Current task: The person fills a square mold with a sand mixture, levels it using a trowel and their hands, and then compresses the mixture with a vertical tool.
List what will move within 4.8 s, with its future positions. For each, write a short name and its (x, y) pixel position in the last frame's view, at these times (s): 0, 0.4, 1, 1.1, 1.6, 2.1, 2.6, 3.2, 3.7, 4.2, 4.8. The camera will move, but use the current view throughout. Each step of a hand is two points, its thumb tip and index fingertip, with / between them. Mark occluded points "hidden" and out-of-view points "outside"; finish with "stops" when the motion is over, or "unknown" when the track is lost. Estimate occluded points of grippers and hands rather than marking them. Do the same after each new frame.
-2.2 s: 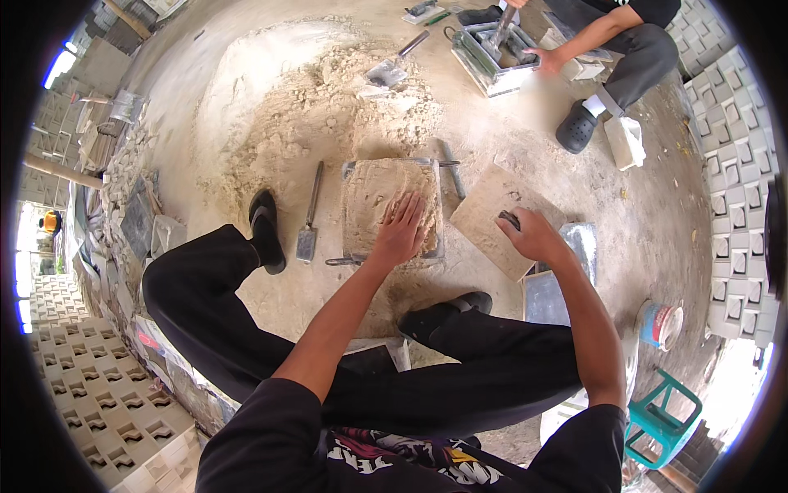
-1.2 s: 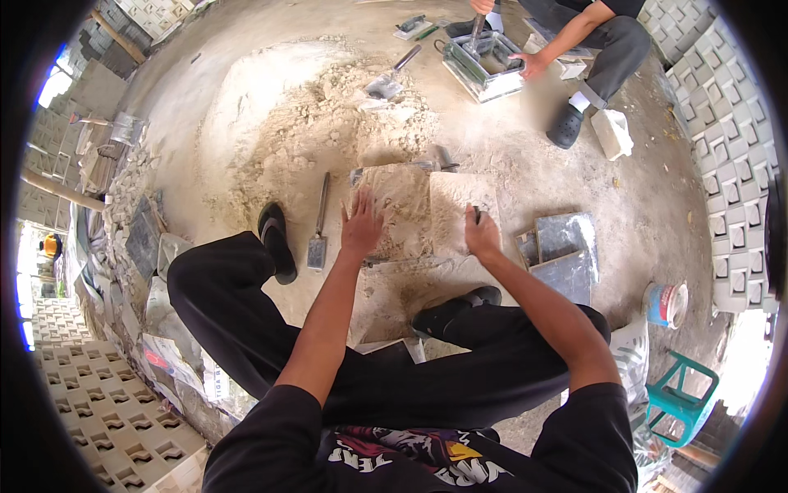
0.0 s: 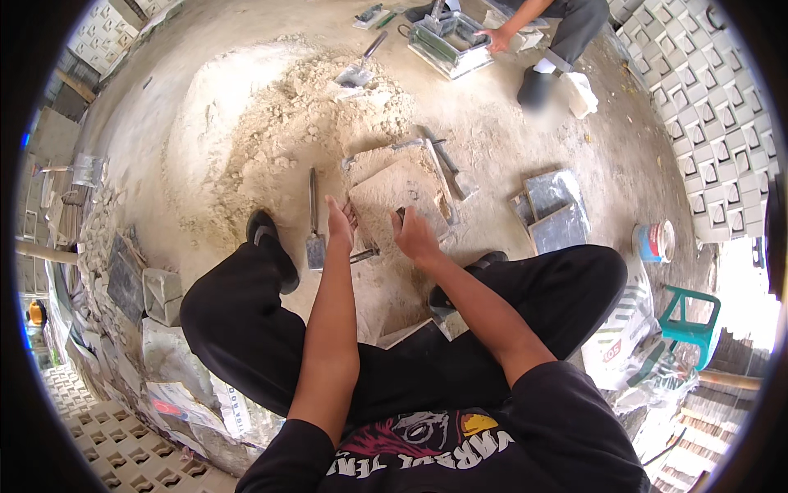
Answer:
large square float with black handle: (396, 206) (432, 196) (517, 141) (518, 143) (519, 141) (525, 145) (513, 132) (509, 126) (506, 130) (502, 137) (499, 158)
left hand: (326, 195)/(350, 196) (386, 205)/(367, 189) (444, 214)/(429, 186) (446, 217)/(433, 189) (433, 211)/(430, 182) (411, 206)/(405, 176) (419, 182)/(407, 156) (424, 164)/(411, 140) (404, 181)/(397, 155) (386, 202)/(371, 177) (414, 234)/(399, 205)
right hand: (393, 215)/(408, 219) (435, 194)/(447, 197) (528, 135)/(536, 148) (530, 133)/(537, 149) (534, 133)/(540, 153) (537, 137)/(544, 157) (531, 124)/(536, 147) (522, 119)/(531, 141) (520, 121)/(527, 141) (514, 125)/(523, 145) (511, 140)/(523, 158)

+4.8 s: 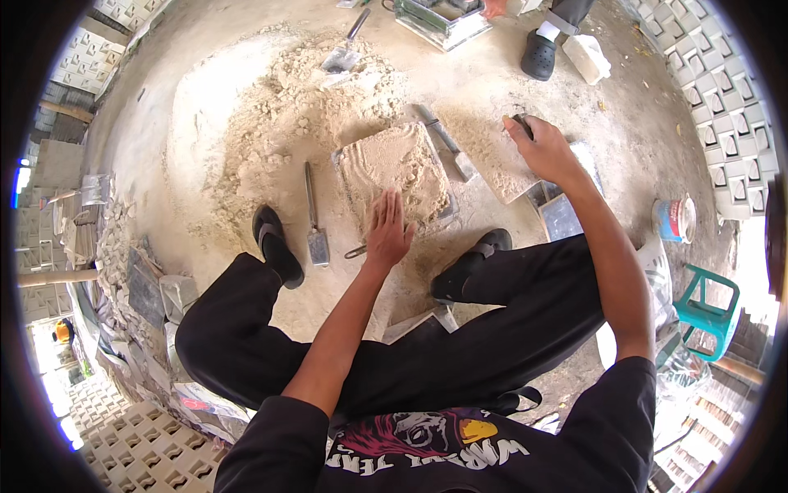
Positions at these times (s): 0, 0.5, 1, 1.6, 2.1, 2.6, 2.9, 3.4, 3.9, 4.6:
large square float with black handle: (495, 143) (505, 144) (462, 144) (328, 97) (311, 89) stops
narrow rectangular finishing trowel: (348, 2) (348, 2) (348, 2) (348, 2) (348, 2) (348, 2) (359, 0) (331, 10) (374, 79) (416, 158)
left hand: (414, 223)/(396, 194) (464, 218)/(455, 186) (368, 151)/(364, 132) (264, 96)/(261, 98) (299, 87)/(289, 76) (315, 72)/(302, 62) (314, 73)/(302, 62) (311, 69)/(300, 57) (285, 106)/(278, 99) (352, 184)/(358, 194)
right hand: (507, 122)/(524, 139) (514, 121)/(528, 135) (461, 115)/(482, 130) (318, 94)/(329, 103) (312, 85)/(326, 87) (338, 12)/(347, 7) outside outside/(332, 2) (364, 59)/(382, 68) (412, 133)/(422, 137)

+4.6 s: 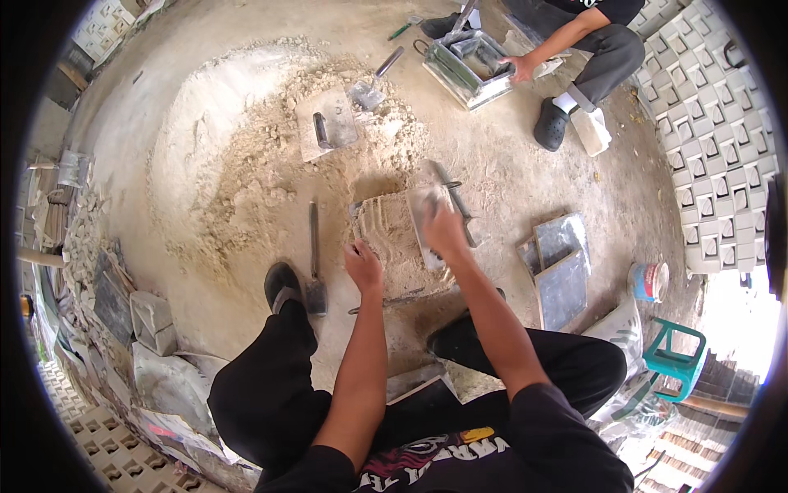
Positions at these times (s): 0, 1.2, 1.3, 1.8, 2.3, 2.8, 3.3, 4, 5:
narrow rectangular finishing trowel: (433, 224) (436, 238) (441, 235) (412, 245) (392, 232) (377, 242) (388, 247) (390, 244) (374, 251)
left hand: (358, 239)/(362, 249) (353, 241)/(355, 250) (353, 242)/(355, 250) (354, 241)/(359, 251) (355, 244)/(361, 251) (329, 244)/(343, 237) (327, 234)/(342, 227) (328, 243)/(345, 234) (321, 250)/(349, 231)
right hand: (433, 199)/(438, 202) (439, 227)/(447, 232) (439, 219)/(447, 227) (410, 230)/(419, 239) (391, 215)/(402, 224) (372, 224)/(383, 233) (382, 237)/(393, 246) (388, 231)/(399, 236) (368, 235)/(379, 239)

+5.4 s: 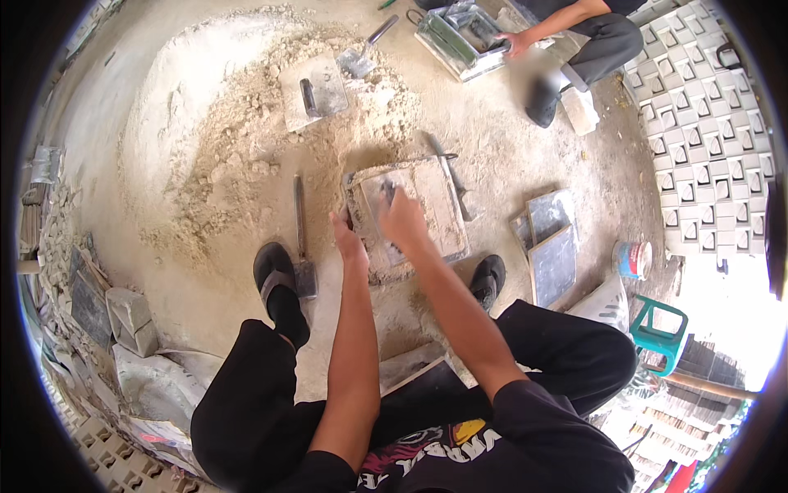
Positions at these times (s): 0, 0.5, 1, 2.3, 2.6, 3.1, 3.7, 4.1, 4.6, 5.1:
narrow rectangular finishing trowel: (389, 216) (429, 195) (441, 208) (372, 200) (386, 196) (382, 219) (380, 234) (394, 238) (427, 225) (442, 201)
left hand: (332, 211)/(353, 196) (349, 210)/(356, 213) (365, 204)/(348, 215) (308, 203)/(338, 187) (320, 198)/(347, 183) (321, 198)/(352, 183) (319, 192)/(349, 179) (346, 193)/(349, 187) (372, 198)/(350, 199) (375, 198)/(342, 201)
right hand: (385, 195)/(394, 199) (423, 180)/(430, 180) (432, 191)/(441, 191) (371, 182)/(383, 177) (388, 176)/(398, 176) (386, 201)/(397, 200) (385, 214)/(393, 212) (398, 218)/(408, 220) (416, 206)/(425, 212) (428, 184)/(436, 191)

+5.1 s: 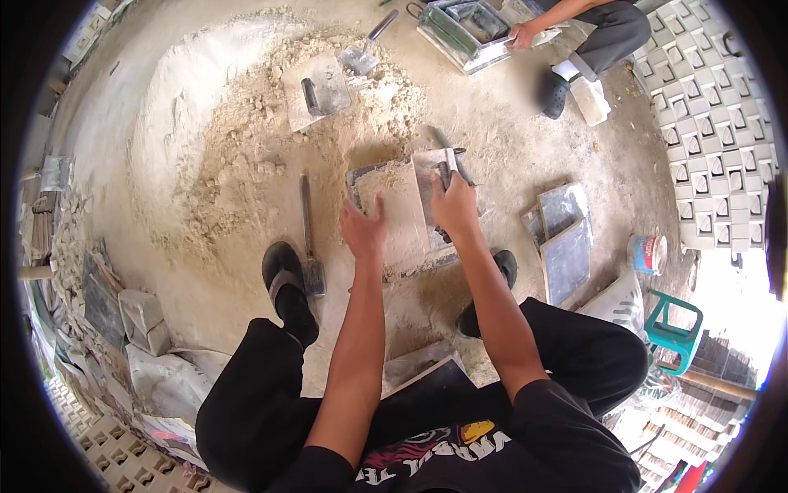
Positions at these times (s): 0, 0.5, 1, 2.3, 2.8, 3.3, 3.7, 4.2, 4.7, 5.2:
narrow rectangular finishing trowel: (441, 197) (403, 197) (399, 232) (472, 158) (416, 128) (431, 140) stops
metal tamper with pipe handle: (447, 144) (447, 144) (447, 144) (447, 144) (447, 144) (497, 158) (504, 176) (594, 210) (573, 250) (533, 230)
left hand: (381, 197)/(348, 200) (348, 201)/(352, 197) (325, 214)/(352, 198) (400, 201)/(386, 168) (401, 205)/(387, 170) (398, 202)/(384, 167) (398, 201)/(385, 167) (388, 198)/(367, 174) (363, 211)/(354, 217) (363, 211)/(355, 219)
right hand: (433, 181)/(442, 187) (398, 183)/(409, 190) (393, 224)/(405, 230) (462, 141)/(470, 146) (413, 132)/(409, 123) (454, 176)/(459, 168) (473, 196)/(477, 189) (545, 170)/(537, 191) (523, 193)/(510, 222) (521, 182)/(503, 216)

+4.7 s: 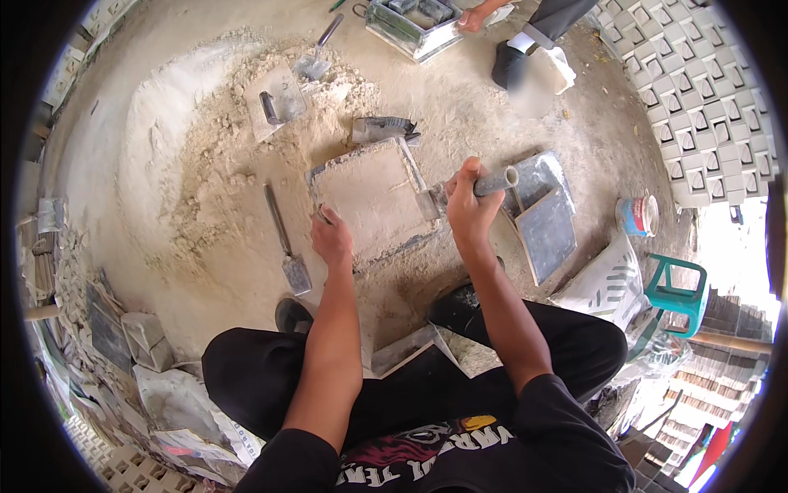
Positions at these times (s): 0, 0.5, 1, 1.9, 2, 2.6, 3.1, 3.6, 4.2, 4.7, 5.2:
metal tamper with pipe handle: (470, 189) (444, 184) (442, 199) (437, 203) (425, 204) (404, 217) (407, 226) (380, 226) (401, 219) (424, 218) (441, 207)
left hand: (327, 207)/(322, 215) (327, 207)/(323, 216) (329, 206)/(322, 214) (329, 206)/(324, 214) (328, 206)/(323, 214) (330, 205)/(330, 212) (322, 214)/(331, 212) (325, 219)/(333, 211) (329, 216)/(339, 219) (327, 215)/(333, 219) (322, 214)/(328, 219)
right hand: (464, 159)/(459, 191) (451, 146)/(442, 184) (445, 164)/(440, 196) (441, 168)/(443, 205) (427, 171)/(431, 207) (404, 186)/(413, 219) (400, 200)/(409, 231) (379, 191)/(393, 225) (406, 186)/(416, 218) (432, 177)/(442, 210) (440, 176)/(447, 209)

